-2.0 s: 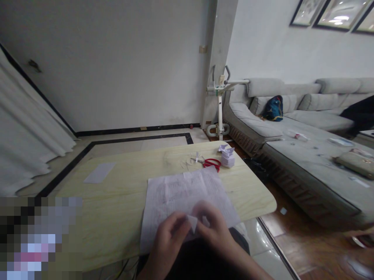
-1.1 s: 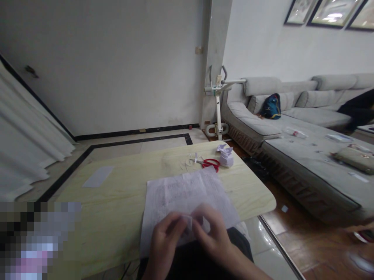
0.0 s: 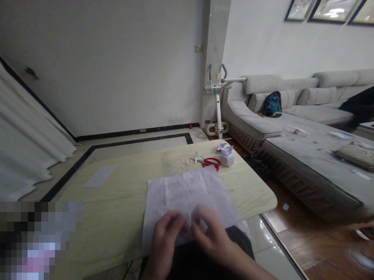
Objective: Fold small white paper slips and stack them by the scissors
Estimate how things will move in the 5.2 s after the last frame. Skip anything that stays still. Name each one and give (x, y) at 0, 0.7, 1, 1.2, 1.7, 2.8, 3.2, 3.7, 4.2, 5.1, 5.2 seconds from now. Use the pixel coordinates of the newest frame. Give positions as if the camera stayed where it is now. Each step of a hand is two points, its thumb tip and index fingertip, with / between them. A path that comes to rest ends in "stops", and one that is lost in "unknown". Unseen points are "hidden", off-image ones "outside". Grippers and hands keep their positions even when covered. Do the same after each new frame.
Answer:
small folded white paper slip: (188, 221) (188, 220) (187, 219) (190, 220) (187, 220) (189, 223) (192, 237) (198, 260) (193, 235) (193, 231) (192, 230)
left hand: (183, 216)/(185, 219) (186, 215)/(186, 219) (186, 222)/(183, 208) (185, 225)/(190, 220) (178, 224)/(186, 221) (184, 228)/(191, 227) (186, 232)/(192, 237) (192, 249)/(194, 256) (195, 239)/(197, 238) (194, 233)/(195, 233) (193, 232)/(194, 231)
right hand: (195, 223)/(194, 230) (192, 220)/(192, 225) (194, 219)/(195, 225) (196, 221)/(192, 224) (196, 223)/(193, 225) (197, 225)/(189, 226) (198, 232)/(193, 235) (202, 257)/(198, 253) (194, 233)/(197, 233) (193, 227)/(199, 232) (194, 227)/(198, 232)

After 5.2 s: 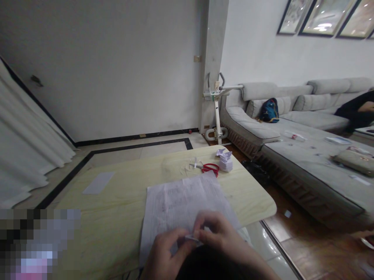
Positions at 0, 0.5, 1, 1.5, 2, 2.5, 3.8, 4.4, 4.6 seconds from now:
small folded white paper slip: (192, 237) (192, 237) (190, 234) (190, 226) (188, 223) (190, 227) (185, 220) (182, 226) (182, 226)
left hand: (193, 240)/(193, 239) (192, 239)/(193, 240) (190, 236)/(189, 243) (188, 231)/(189, 236) (183, 225)/(186, 228) (186, 229)/(190, 231) (173, 214)/(177, 216) (185, 226)/(184, 224) (183, 223)/(185, 230)
right hand: (193, 234)/(197, 239) (195, 235)/(200, 239) (194, 232)/(193, 234) (195, 217)/(198, 227) (192, 226)/(195, 233) (192, 224)/(194, 232) (197, 220)/(199, 227) stops

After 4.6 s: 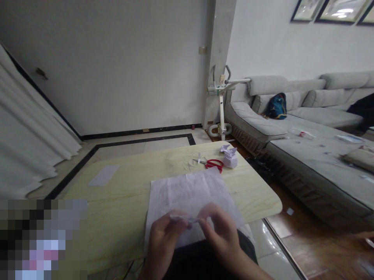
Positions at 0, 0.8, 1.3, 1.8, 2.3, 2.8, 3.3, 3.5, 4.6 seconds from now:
small folded white paper slip: (186, 220) (191, 228) (190, 229) (189, 225) (190, 223) (189, 226) (191, 231) (190, 233) (192, 219)
left hand: (187, 217)/(189, 223) (190, 230)/(192, 226) (191, 228)/(193, 230) (190, 224)/(192, 219) (189, 225)/(193, 221) (192, 228)/(194, 223) (187, 233)/(193, 228) (192, 234)/(194, 231) (187, 216)/(187, 232)
right hand: (202, 217)/(202, 225) (198, 231)/(194, 223) (199, 229)/(194, 227) (203, 225)/(194, 224) (199, 224)/(193, 225) (196, 227)/(190, 230) (201, 232)/(192, 222) (200, 232)/(193, 230) (194, 222)/(193, 222)

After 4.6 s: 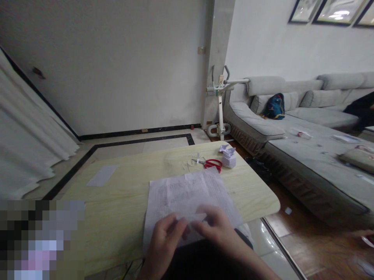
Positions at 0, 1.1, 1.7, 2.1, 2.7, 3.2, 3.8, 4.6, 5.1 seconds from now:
left hand: (185, 216)/(185, 232) (186, 217)/(187, 234) (188, 224)/(187, 222) (192, 225)/(190, 230) (196, 230)/(195, 222) (192, 228)/(194, 221) (191, 224)/(192, 216) (190, 221)/(190, 213) (183, 219)/(190, 214)
right hand: (193, 221)/(192, 222) (194, 213)/(198, 225) (194, 219)/(200, 230) (192, 219)/(198, 231) (196, 222)/(201, 229) (192, 220)/(197, 229) (194, 219)/(198, 227) (199, 218)/(201, 225) (202, 219)/(200, 226)

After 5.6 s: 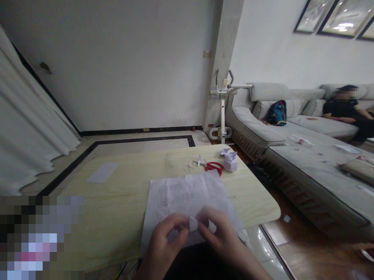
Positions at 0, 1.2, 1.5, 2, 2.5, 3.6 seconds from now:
small folded white paper slip: (193, 224) (191, 238) (194, 242) (195, 234) (190, 225) (189, 216)
left hand: (186, 226)/(192, 226) (189, 241)/(196, 243) (192, 246)/(202, 242) (189, 240)/(196, 236) (185, 227)/(190, 229) (181, 223)/(182, 209)
right hand: (199, 224)/(199, 231) (200, 239)/(192, 238) (202, 245)/(191, 234) (202, 235)/(195, 235) (206, 223)/(202, 217) (207, 208)/(207, 211)

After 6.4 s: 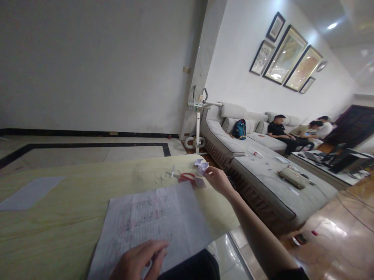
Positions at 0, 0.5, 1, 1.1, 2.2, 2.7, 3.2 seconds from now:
small white folded paper box: hidden (201, 188) (203, 188) (200, 191) (178, 228) (183, 226) (163, 232)
right hand: (204, 174)/(204, 177) (201, 188)/(199, 190) (204, 187)/(202, 191) (202, 190)/(200, 195) (179, 224)/(181, 231) (183, 224)/(185, 233) (173, 228)/(176, 239)

